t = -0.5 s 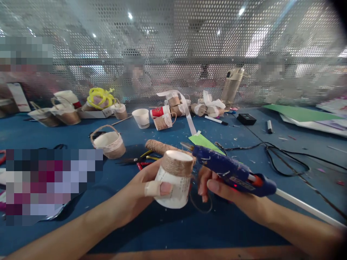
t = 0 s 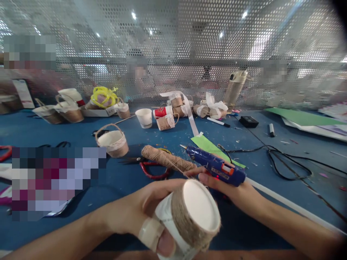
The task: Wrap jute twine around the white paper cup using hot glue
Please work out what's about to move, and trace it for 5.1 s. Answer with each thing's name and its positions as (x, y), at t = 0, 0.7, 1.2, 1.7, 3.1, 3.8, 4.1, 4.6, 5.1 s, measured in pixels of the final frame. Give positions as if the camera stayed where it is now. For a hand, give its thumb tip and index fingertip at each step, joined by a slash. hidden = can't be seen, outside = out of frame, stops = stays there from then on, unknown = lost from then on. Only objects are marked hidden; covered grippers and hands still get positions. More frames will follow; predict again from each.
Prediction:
white paper cup partly wrapped in twine: (187, 219) (189, 230) (188, 231) (183, 218) (169, 169) (167, 171) (168, 168) (169, 166) (168, 165)
blue hot glue gun: (216, 166) (210, 165) (220, 159) (232, 154) (241, 180) (246, 198) (244, 202) (241, 211) (240, 209)
jute twine spool: (168, 160) (162, 172) (171, 167) (192, 131) (182, 125) stops
left hand: (168, 253)/(206, 204) outside/(207, 227) outside/(208, 223) outside/(201, 201) (176, 175)/(182, 163) (172, 181)/(178, 157) (179, 177)/(172, 154) (183, 177)/(169, 152) (183, 175)/(167, 151)
right hand: (197, 175)/(192, 160) (197, 184)/(195, 179) (203, 169)/(195, 161) (209, 160)/(207, 153) (212, 178)/(225, 185) (221, 194)/(237, 197) (222, 187)/(237, 197) (219, 200)/(234, 200) (221, 200)/(235, 200)

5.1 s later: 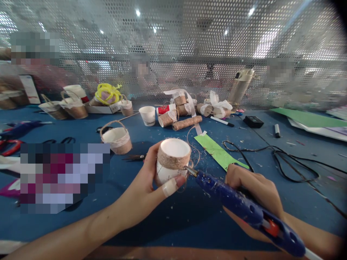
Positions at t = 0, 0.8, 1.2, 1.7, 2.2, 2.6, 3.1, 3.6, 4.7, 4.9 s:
white paper cup partly wrapped in twine: (173, 162) (171, 165) (173, 167) (171, 169) (172, 170) (171, 171) (171, 172) (172, 171) (186, 176) (186, 175)
blue hot glue gun: (245, 209) (248, 201) (250, 209) (249, 201) (252, 207) (249, 200) (251, 205) (251, 210) (233, 194) (230, 195)
left hand: (188, 173)/(171, 149) (174, 177)/(174, 151) (177, 178)/(181, 154) (171, 177)/(184, 156) (174, 181)/(186, 160) (174, 175)/(185, 154) (172, 179)/(185, 158) (177, 180)/(183, 157) (203, 183)/(193, 160) (201, 182)/(192, 159)
right hand: (225, 200)/(241, 200) (224, 189)/(243, 195) (227, 195)/(243, 200) (225, 195)/(244, 198) (230, 191)/(245, 199) (225, 193)/(242, 196) (228, 189)/(244, 199) (227, 192)/(242, 201) (212, 192)/(222, 186) (210, 193)/(220, 186)

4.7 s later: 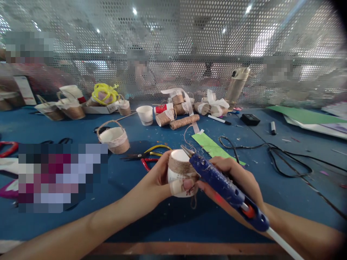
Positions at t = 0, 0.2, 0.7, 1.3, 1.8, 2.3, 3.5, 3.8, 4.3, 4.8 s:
blue hot glue gun: (228, 190) (225, 190) (239, 186) (240, 187) (239, 173) (232, 165) (226, 161) (225, 161) (224, 159) (223, 158)
left hand: (197, 180)/(189, 158) (196, 179)/(189, 157) (190, 172)/(182, 154) (192, 176)/(184, 154) (190, 176)/(180, 154) (190, 177)/(183, 157) (195, 182)/(188, 159) (195, 183)/(190, 160) (191, 184)/(191, 164) (194, 187)/(194, 164)
right hand: (208, 189)/(216, 182) (206, 190)/(214, 183) (207, 182)/(215, 181) (205, 181)/(215, 181) (202, 180)/(211, 172) (200, 177)/(208, 173) (199, 176)/(205, 173) (199, 178)/(205, 176) (200, 175)/(202, 178) (198, 172)/(203, 173)

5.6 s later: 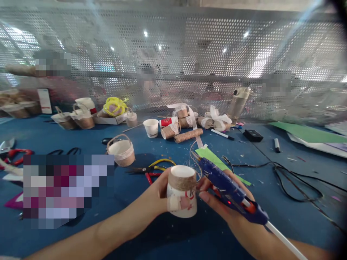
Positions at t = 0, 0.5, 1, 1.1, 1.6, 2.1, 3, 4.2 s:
white paper cup partly wrapped in twine: (182, 191) (179, 184) (178, 184) (177, 183) (177, 181) (176, 182) (174, 186) (183, 190)
blue hot glue gun: (230, 191) (246, 212) (248, 212) (248, 211) (244, 221) (244, 218) (242, 216) (239, 184)
left hand: (193, 199)/(189, 174) (184, 190)/(187, 169) (183, 188)/(185, 170) (183, 189)/(184, 170) (188, 187)/(183, 166) (189, 191)/(181, 167) (182, 196)/(185, 176) (193, 197)/(189, 172)
right hand: (200, 195)/(207, 191) (215, 205)/(231, 210) (225, 208)/(239, 211) (224, 207)/(239, 212) (224, 212)/(240, 214) (222, 211)/(239, 211) (223, 211)/(239, 213) (213, 194)/(209, 182)

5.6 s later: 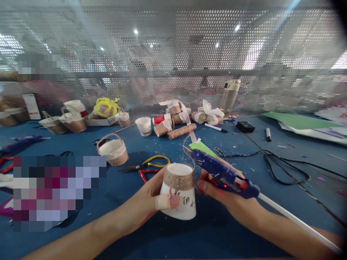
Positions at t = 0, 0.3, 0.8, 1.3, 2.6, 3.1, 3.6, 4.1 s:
white paper cup partly wrapped in twine: (178, 191) (179, 192) (180, 190) (173, 189) (164, 209) (147, 202) (153, 206) (154, 208)
blue hot glue gun: (224, 175) (224, 176) (221, 175) (223, 172) (226, 192) (230, 193) (234, 211) (225, 203)
left hand: (181, 200)/(187, 174) (183, 200)/(189, 174) (189, 198)/(188, 168) (179, 197)/(184, 171) (167, 206)/(174, 183) (144, 198)/(153, 179) (150, 204)/(156, 181) (150, 201)/(157, 182)
right hand: (197, 183)/(204, 181) (196, 184)/(205, 182) (194, 182)/(204, 180) (199, 174)/(201, 173) (199, 208)/(206, 197) (203, 207)/(208, 200) (211, 233)/(215, 223) (203, 205)/(222, 213)

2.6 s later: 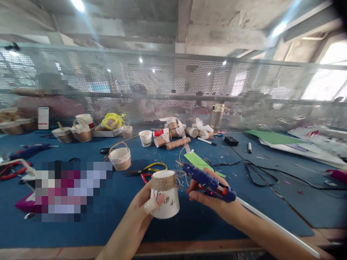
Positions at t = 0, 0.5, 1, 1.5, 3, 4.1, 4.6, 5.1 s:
white paper cup partly wrapped in twine: (164, 194) (151, 193) (156, 195) (156, 197) (163, 200) (164, 201) (165, 202) (163, 204)
blue hot glue gun: (210, 183) (213, 186) (214, 194) (210, 194) (218, 225) stops
left hand: (168, 190)/(172, 178) (150, 186)/(155, 178) (154, 190)/(158, 179) (154, 189)/(159, 179) (168, 195)/(165, 178) (170, 198)/(161, 179) (171, 200)/(161, 181) (163, 201)/(162, 183)
right hand: (190, 196)/(196, 189) (193, 196)/(198, 193) (197, 209)/(202, 206) (194, 196)/(208, 203) (210, 212)/(221, 222) (214, 216)/(223, 225) (212, 216)/(222, 225) (211, 218)/(224, 224)

